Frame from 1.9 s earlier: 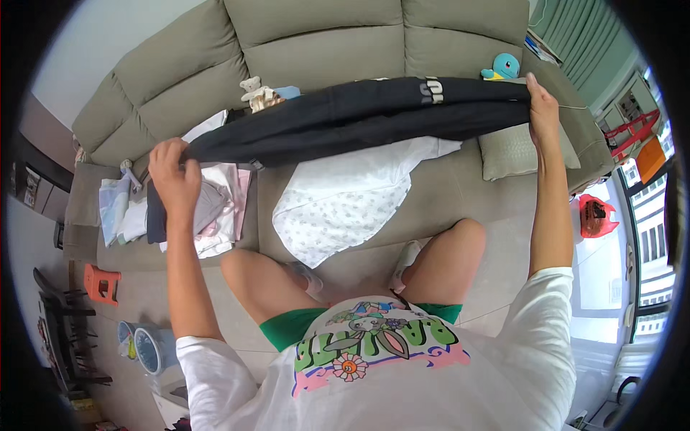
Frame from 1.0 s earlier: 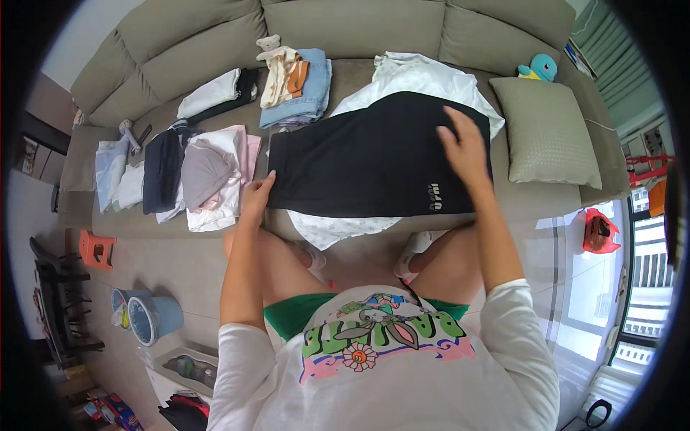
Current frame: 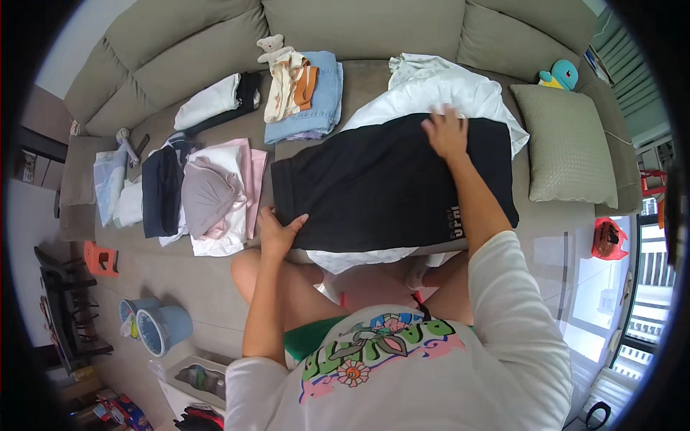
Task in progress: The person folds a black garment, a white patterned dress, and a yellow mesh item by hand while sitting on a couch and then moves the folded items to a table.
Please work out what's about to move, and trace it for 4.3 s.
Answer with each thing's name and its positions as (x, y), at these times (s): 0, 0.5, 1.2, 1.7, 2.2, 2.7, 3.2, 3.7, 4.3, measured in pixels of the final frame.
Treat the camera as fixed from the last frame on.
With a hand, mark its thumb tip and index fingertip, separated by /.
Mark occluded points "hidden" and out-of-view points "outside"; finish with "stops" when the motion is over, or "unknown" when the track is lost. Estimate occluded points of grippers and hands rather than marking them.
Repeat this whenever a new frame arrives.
black shorts: (388, 185) (444, 185) (527, 207) (487, 205) (465, 237) (412, 257) (241, 391) outside outside
left hand: (304, 216)/(273, 209) (325, 218)/(326, 215) (534, 224)/(536, 186) (438, 244)/(466, 228) (416, 234)/(416, 242) (366, 234)/(350, 233) (246, 421)/(251, 390) outside outside
right hand: (426, 123)/(432, 103) (409, 209)/(413, 179) (490, 275)/(488, 269) (508, 256)/(508, 226) (501, 232)/(503, 223) (432, 261)/(440, 232) (248, 394)/(248, 370) (218, 414)/(210, 388) (238, 376)/(236, 356)

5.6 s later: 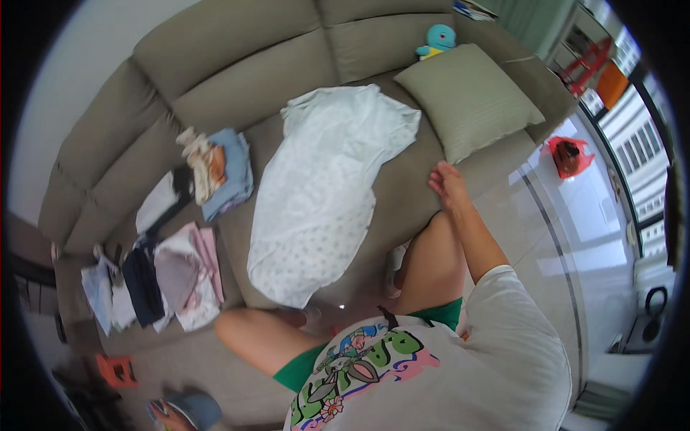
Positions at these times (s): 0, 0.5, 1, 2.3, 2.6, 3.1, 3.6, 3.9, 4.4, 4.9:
white skirt with green floral print: (323, 189) (323, 189) (314, 170) (323, 194) (325, 191) (324, 185) (326, 185) (318, 191) (319, 203) (319, 203)
gray-green textured cushion: (469, 99) (466, 86) (420, 46) (352, 49) stops
clear jar with yellow lid: hidden hidden (457, 66) (457, 66) (461, 62) (457, 66) (449, 66) (518, 136) (577, 390) (515, 430)
left hand: (155, 405)/(152, 398) (312, 207)/(300, 180) (366, 162)/(360, 149) (328, 172)/(331, 169) (334, 166)/(333, 165) (334, 175)/(336, 173) (322, 176)/(324, 175) (316, 202)/(314, 202) (326, 270)/(317, 271) (282, 266)/(275, 268)
right hand: (437, 165)/(432, 163) (495, 90)/(494, 96) (472, 0)/(471, 1) (452, 64)/(468, 54) (464, 74)/(476, 60) (463, 70)/(471, 62) (447, 71)/(464, 63) (521, 144)/(535, 135) (580, 387)/(589, 392) (544, 418)/(545, 426)

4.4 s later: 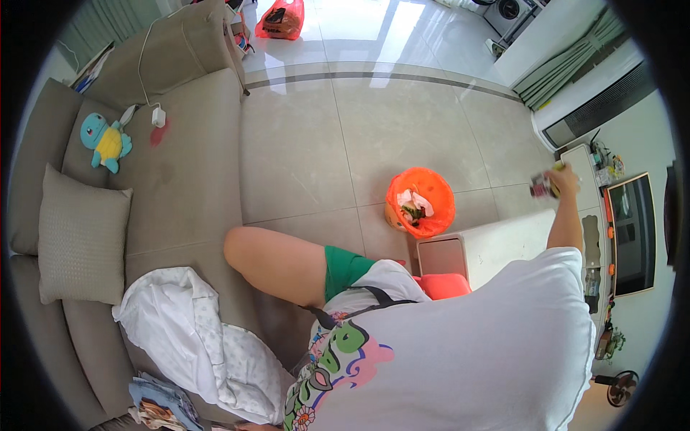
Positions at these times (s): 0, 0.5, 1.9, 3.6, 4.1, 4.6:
white skirt with green floral print: (199, 339) (199, 339) (159, 370) (203, 370) (198, 347) (218, 337)
clear jar with yellow lid: (550, 183) (533, 278) hidden hidden hidden hidden
left hand: (232, 413)/(234, 413) outside unknown
right hand: (550, 175)/(567, 162) (547, 236)/(560, 234) unknown

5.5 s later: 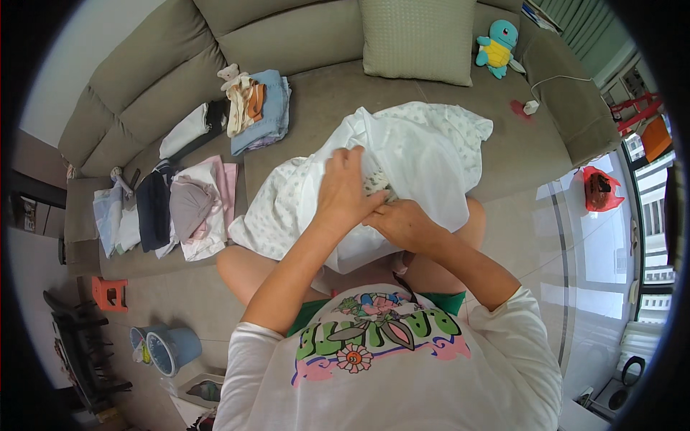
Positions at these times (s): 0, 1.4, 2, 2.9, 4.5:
white skirt with green floral print: (372, 183) (372, 219) (407, 154) (316, 203) (465, 103)
left hand: (383, 193)/(358, 153) outside (425, 176)/(431, 154) (128, 167)/(149, 153) outside/(414, 71)
right hand: (378, 225)/(370, 222) (489, 150)/(472, 135) (388, 121)/(387, 115) (612, 187)/(593, 150) (408, 58)/(410, 40)

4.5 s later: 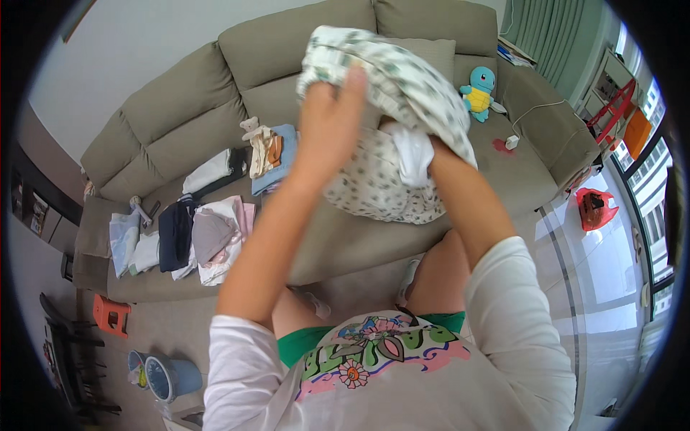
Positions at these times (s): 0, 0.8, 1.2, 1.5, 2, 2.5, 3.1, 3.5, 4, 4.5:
white skirt with green floral print: (394, 124) (332, 9) (239, 23) (176, 47) (241, 82) (275, 74) (337, 198) (285, 134) (316, 52) (319, 95)
left hand: (363, 67)/(351, 109) outside unknown
right hand: (372, 108)/(376, 97) outside unknown

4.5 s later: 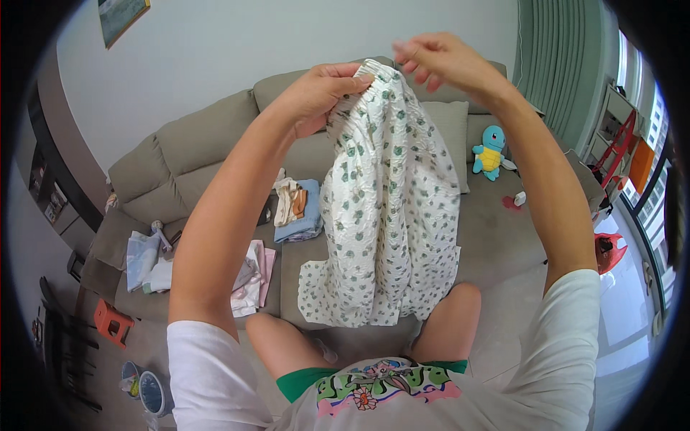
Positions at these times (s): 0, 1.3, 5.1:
white skirt with green floral print: (388, 199) (333, 132) (496, 159)

